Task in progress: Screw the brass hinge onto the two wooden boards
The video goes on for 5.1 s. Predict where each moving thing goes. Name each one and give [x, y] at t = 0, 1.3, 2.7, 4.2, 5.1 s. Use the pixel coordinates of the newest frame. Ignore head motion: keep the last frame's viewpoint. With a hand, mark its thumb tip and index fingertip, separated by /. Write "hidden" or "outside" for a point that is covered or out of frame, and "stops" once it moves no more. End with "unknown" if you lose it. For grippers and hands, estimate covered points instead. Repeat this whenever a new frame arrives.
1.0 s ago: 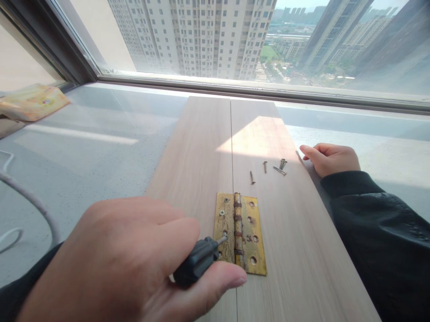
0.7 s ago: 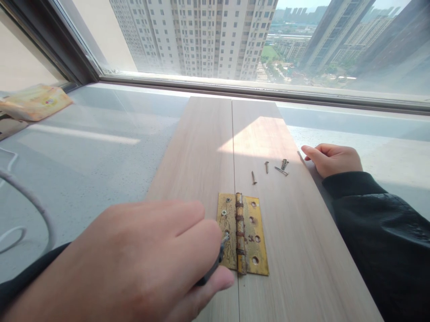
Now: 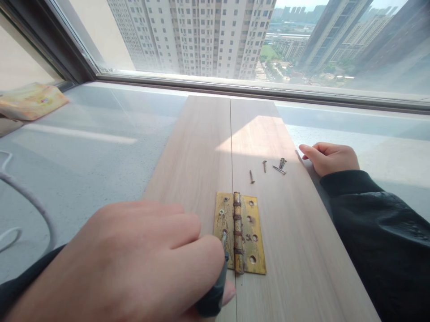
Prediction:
black-handled screwdriver: [215, 291] [207, 271] [205, 272] [203, 289] [200, 271]
left hand: [204, 268]/[187, 293] [192, 256]/[189, 287] [209, 252]/[190, 282] [217, 264]/[190, 283] [212, 251]/[187, 284]

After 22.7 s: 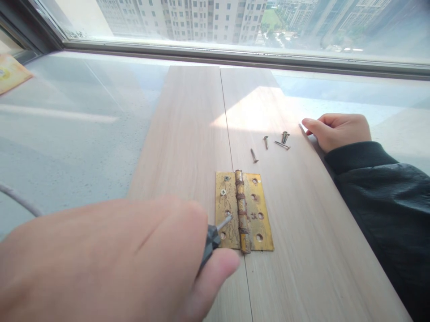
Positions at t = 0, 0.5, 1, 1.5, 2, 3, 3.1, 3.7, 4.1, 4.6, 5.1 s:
black-handled screwdriver: [210, 243] [197, 263] [200, 274] [201, 251] [197, 230] [207, 230] [209, 227] [209, 236] [208, 244] hidden hidden
small silver screw: [230, 216] [229, 216] [230, 216] [230, 216] [224, 223] hidden hidden hidden hidden hidden hidden
left hand: [206, 246]/[158, 289] [234, 257]/[165, 277] [213, 250]/[169, 297] [238, 246]/[174, 270] [209, 222]/[190, 239] [207, 226]/[194, 251] [206, 229]/[201, 245] unknown
right hand: [305, 124]/[307, 133] [305, 123]/[307, 133] [306, 121]/[308, 134] [305, 123]/[309, 133] [308, 115]/[313, 129] [287, 181]/[323, 221] [289, 164]/[309, 202] [276, 149]/[309, 186] [273, 150]/[297, 189] [278, 147]/[301, 187] [269, 153]/[257, 140]

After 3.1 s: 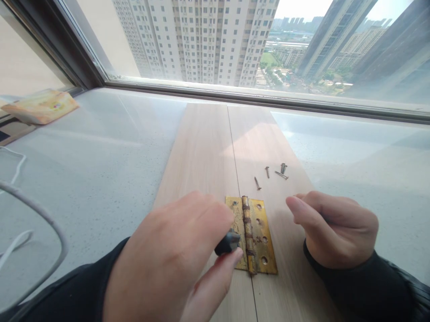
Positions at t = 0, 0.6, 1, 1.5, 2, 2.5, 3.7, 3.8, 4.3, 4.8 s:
black-handled screwdriver: [229, 242] [231, 248] [232, 252] [234, 257] [237, 268] [241, 246] [228, 255] [225, 251] [224, 222] [231, 273]
small metal screw: [267, 172] [267, 172] [267, 172] [267, 172] [267, 172] hidden [278, 178] [279, 181] [281, 180] [284, 179]
left hand: [227, 244]/[224, 255] [227, 247]/[261, 239] [252, 255]/[259, 233] [270, 269]/[259, 236] [254, 278]/[266, 236] [257, 278]/[272, 217] [260, 292]/[260, 207] [254, 280]/[259, 210] [243, 244]/[240, 179] [273, 299]/[264, 249]
right hand: [284, 197]/[301, 228] [274, 184]/[302, 215] [272, 184]/[293, 217] [276, 183]/[295, 216] [269, 184]/[259, 173] [278, 182]/[264, 176] [284, 182]/[278, 170] [283, 183]/[276, 176] [284, 180]/[284, 175] [281, 179]/[283, 178]

